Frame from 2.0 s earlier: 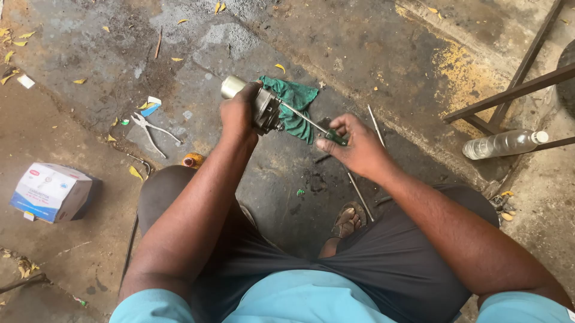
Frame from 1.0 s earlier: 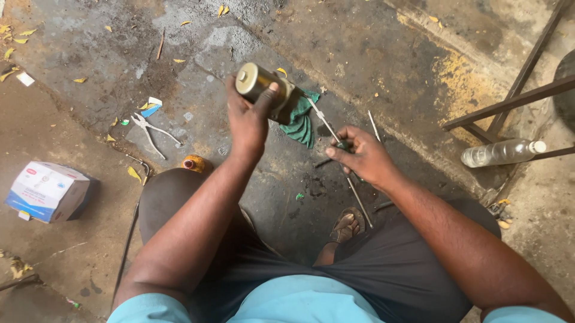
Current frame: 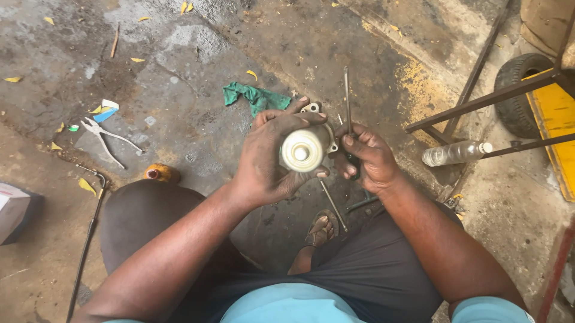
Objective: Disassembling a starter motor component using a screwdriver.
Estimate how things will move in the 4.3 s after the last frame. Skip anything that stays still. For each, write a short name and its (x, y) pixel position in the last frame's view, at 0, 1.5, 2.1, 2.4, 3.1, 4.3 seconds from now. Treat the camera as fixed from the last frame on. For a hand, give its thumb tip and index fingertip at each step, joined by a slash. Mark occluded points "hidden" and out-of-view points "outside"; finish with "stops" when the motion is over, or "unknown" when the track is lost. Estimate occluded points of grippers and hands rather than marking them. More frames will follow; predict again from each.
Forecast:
metal starter motor: (305, 148) (314, 164) stops
green-handled screwdriver: (349, 130) (347, 154) stops
left hand: (327, 175)/(307, 126) (329, 186)/(314, 140) (326, 184)/(312, 140) (327, 184)/(312, 140) (330, 188)/(312, 138) (326, 181)/(313, 138)
right hand: (347, 138)/(338, 138) (353, 139)/(323, 148) (353, 144)/(331, 158) (352, 144)/(331, 155) (356, 142)/(325, 153) (356, 141)/(331, 159)

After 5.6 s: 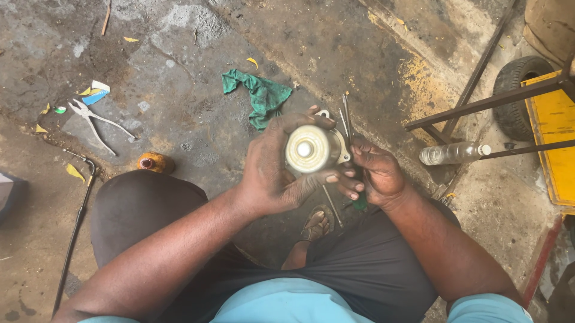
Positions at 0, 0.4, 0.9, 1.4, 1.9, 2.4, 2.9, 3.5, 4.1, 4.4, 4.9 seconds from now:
metal starter motor: (313, 148) (298, 124) (263, 119) (267, 109) (235, 84) (231, 83) (236, 85) (235, 89) (235, 86) (233, 87) (239, 100)
green-handled screwdriver: (352, 153) (342, 148) (468, 158) (385, 149) (309, 140) (306, 136) (303, 139) (301, 141) (301, 142) (301, 139) (310, 135)
left hand: (335, 178)/(312, 123) (316, 131)/(290, 94) (263, 89)/(257, 90) (270, 81)/(263, 81) (246, 64)/(220, 60) (239, 61)/(215, 55) (245, 65)/(218, 58) (244, 70)/(233, 68) (243, 67)/(234, 67) (240, 68)/(229, 68) (224, 69)/(230, 70)
right hand: (359, 150)/(341, 151) (345, 139)/(337, 157) (442, 153)/(438, 121) (530, 225)/(542, 200) (311, 155)/(309, 126) (308, 153)/(305, 127) (301, 158)/(304, 140) (298, 156)/(300, 134) (305, 145)/(301, 125) (299, 154)/(295, 136) (314, 151)/(311, 141)

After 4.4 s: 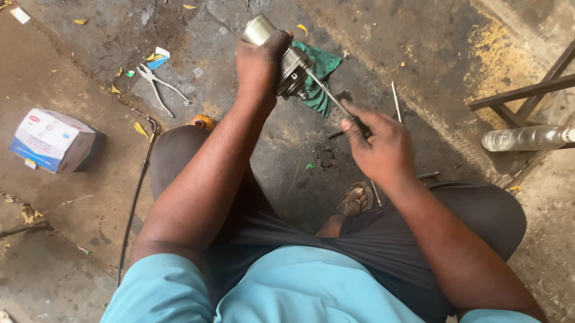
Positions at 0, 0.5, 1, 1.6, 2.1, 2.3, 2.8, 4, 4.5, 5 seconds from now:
metal starter motor: (279, 57) (287, 71) (315, 99) (309, 92) (297, 88) (293, 86) (292, 87) (282, 76) (286, 79) (287, 78)
green-handled screwdriver: (345, 111) (358, 108) (385, 110) (382, 112) (342, 132) (344, 131) (344, 133) (363, 101) (361, 106) (367, 104)
left hand: (286, 36)/(275, 36) (272, 39)/(279, 40) (302, 75)/(314, 85) (290, 51)/(304, 60) unknown
right hand: (342, 127)/(340, 108) (361, 125)/(359, 114) (372, 106)/(374, 100) (376, 121)/(371, 90) (349, 148)/(344, 126) (350, 147)/(345, 126) (349, 148)/(344, 128) (382, 115)/(388, 99) (384, 122)/(412, 86) (393, 114)/(437, 74)

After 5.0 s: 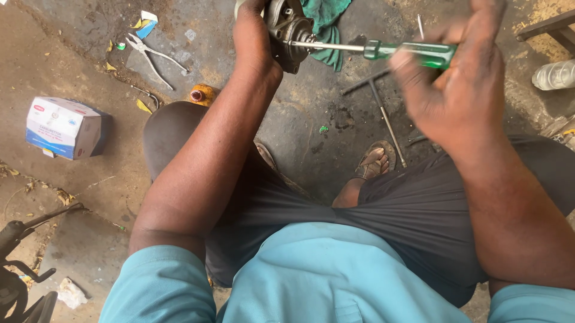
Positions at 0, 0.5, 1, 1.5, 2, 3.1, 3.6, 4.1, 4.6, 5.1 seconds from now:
metal starter motor: (283, 32) (283, 32) (283, 34) (280, 32) (274, 39) stops
green-handled screwdriver: (372, 50) (373, 50) (372, 53) (372, 50) (363, 58) stops
left hand: outside/(273, 1) outside outside outside (261, 5)/(272, 7) (259, 8)/(271, 12) stops
right hand: (407, 59)/outside (416, 58)/outside (401, 52)/outside (399, 59)/(438, 15) (388, 69)/(421, 15) (387, 61)/outside (389, 66)/(423, 10) (386, 64)/outside (386, 66)/outside (391, 66)/(430, 4)

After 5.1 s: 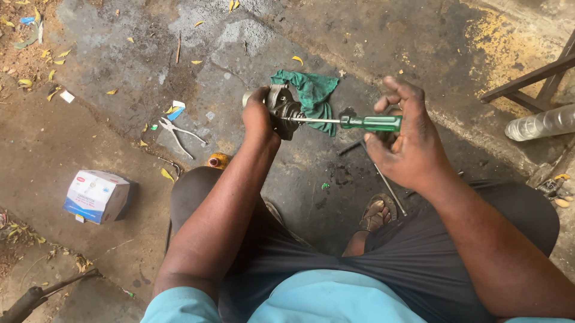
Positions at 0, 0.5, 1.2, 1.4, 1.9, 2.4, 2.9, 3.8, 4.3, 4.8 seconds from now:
metal starter motor: (277, 109) (276, 109) (278, 107) (278, 108) (278, 110) (279, 108) (280, 110) (308, 120) stops
green-handled screwdriver: (345, 121) (346, 122) (347, 120) (347, 121) (349, 123) (350, 121) (350, 125) (346, 149) (343, 150) (342, 152)
left hand: (264, 87)/(272, 90) (264, 87)/(273, 90) (265, 87)/(273, 89) (265, 86)/(273, 89) (265, 86)/(273, 89) (266, 86)/(275, 89) (268, 87)/(277, 89) (310, 103)/(293, 105) (311, 103)/(295, 109) (310, 102)/(294, 110)
right hand: (365, 124)/(387, 82) (366, 125)/(393, 79) (365, 130)/(388, 81) (368, 125)/(384, 91) (369, 123)/(386, 93) (363, 131)/(375, 102) (368, 129)/(377, 108) (324, 152)/(331, 153) (322, 154)/(337, 143) (323, 153)/(337, 146)

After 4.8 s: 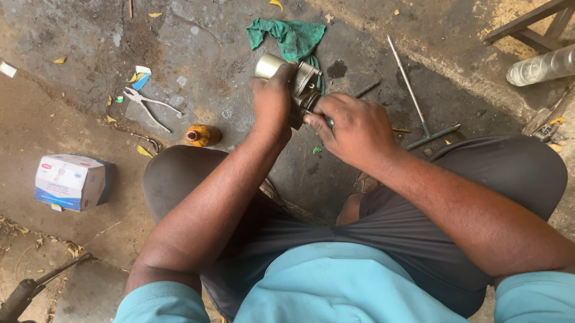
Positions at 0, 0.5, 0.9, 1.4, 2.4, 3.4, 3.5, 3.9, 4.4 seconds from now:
metal starter motor: (290, 86) (292, 91) (293, 91) (292, 89) (291, 91) (318, 124) (322, 118) (340, 77) (297, 93)
green-handled screwdriver: (329, 121) (325, 122) (328, 122) hidden hidden (360, 147) (359, 148) (362, 125) (368, 86)
long metal screw: (308, 112) (309, 113) (310, 114) (307, 113) (304, 124) hidden hidden hidden hidden
left hand: (290, 64)/(272, 74) (288, 66)/(280, 77) (290, 65)/(298, 76) (290, 63)/(297, 73) (288, 65)/(294, 72) (328, 86)/(321, 75) (328, 82)/(320, 71) (300, 57)/(314, 66) (271, 47)/(287, 50)
right hand: (308, 124)/(324, 114) (304, 127)/(318, 106) (307, 125)/(319, 109) (304, 130)/(321, 112) (307, 128)/(318, 119) (322, 106)/(321, 111) (325, 99)/(323, 105) (339, 78)/(357, 63) (346, 84)/(338, 74)

